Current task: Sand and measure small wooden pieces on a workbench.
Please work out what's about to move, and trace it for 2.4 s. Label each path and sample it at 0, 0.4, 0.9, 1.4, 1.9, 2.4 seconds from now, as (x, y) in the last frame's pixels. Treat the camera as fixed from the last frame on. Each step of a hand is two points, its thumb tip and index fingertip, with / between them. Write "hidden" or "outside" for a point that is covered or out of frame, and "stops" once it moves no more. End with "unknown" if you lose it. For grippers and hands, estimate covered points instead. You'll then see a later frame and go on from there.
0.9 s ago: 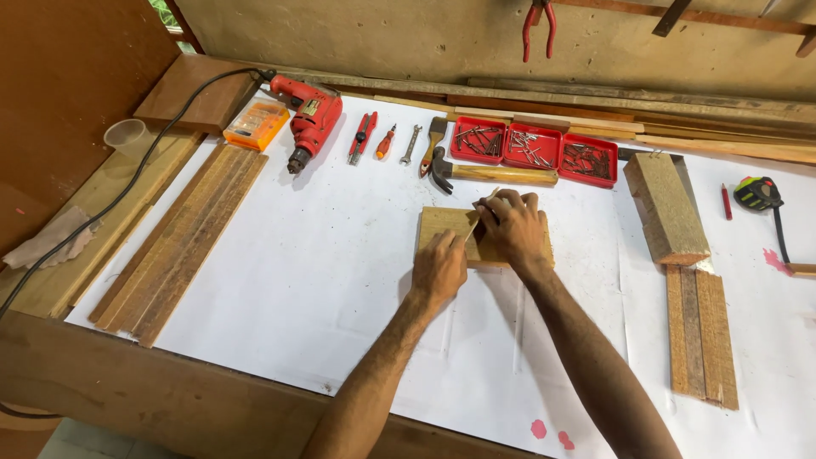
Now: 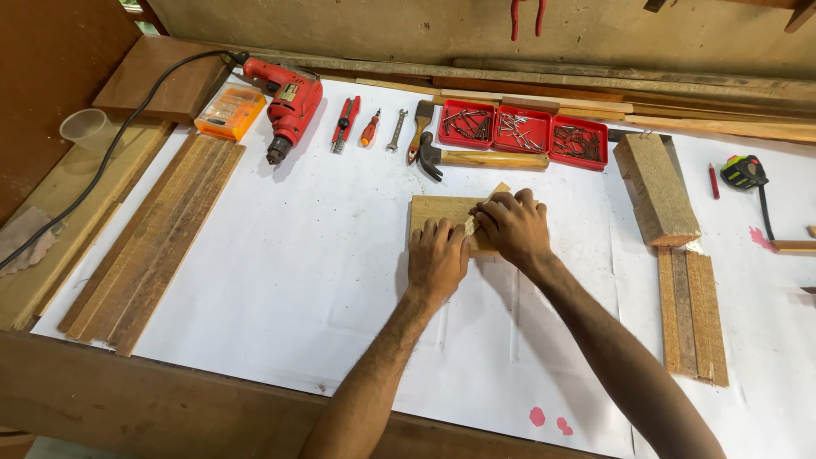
thin short wooden strip: (479, 217) (476, 219) (477, 221) (442, 208) (264, 188) (206, 191)
folded dark sandpaper: (479, 209) (496, 190) (519, 190) (498, 218) (510, 213) (510, 213)
left hand: (468, 243)/(460, 229) (468, 241)/(460, 229) (465, 247)/(457, 235) (417, 230)/(412, 223) (259, 217)/(248, 216) (207, 217)/(198, 216)
right hand: (476, 222)/(481, 211) (490, 195)/(498, 189) (509, 190)/(520, 182) (491, 207)/(502, 198) (290, 198)/(292, 171) (208, 211)/(201, 205)

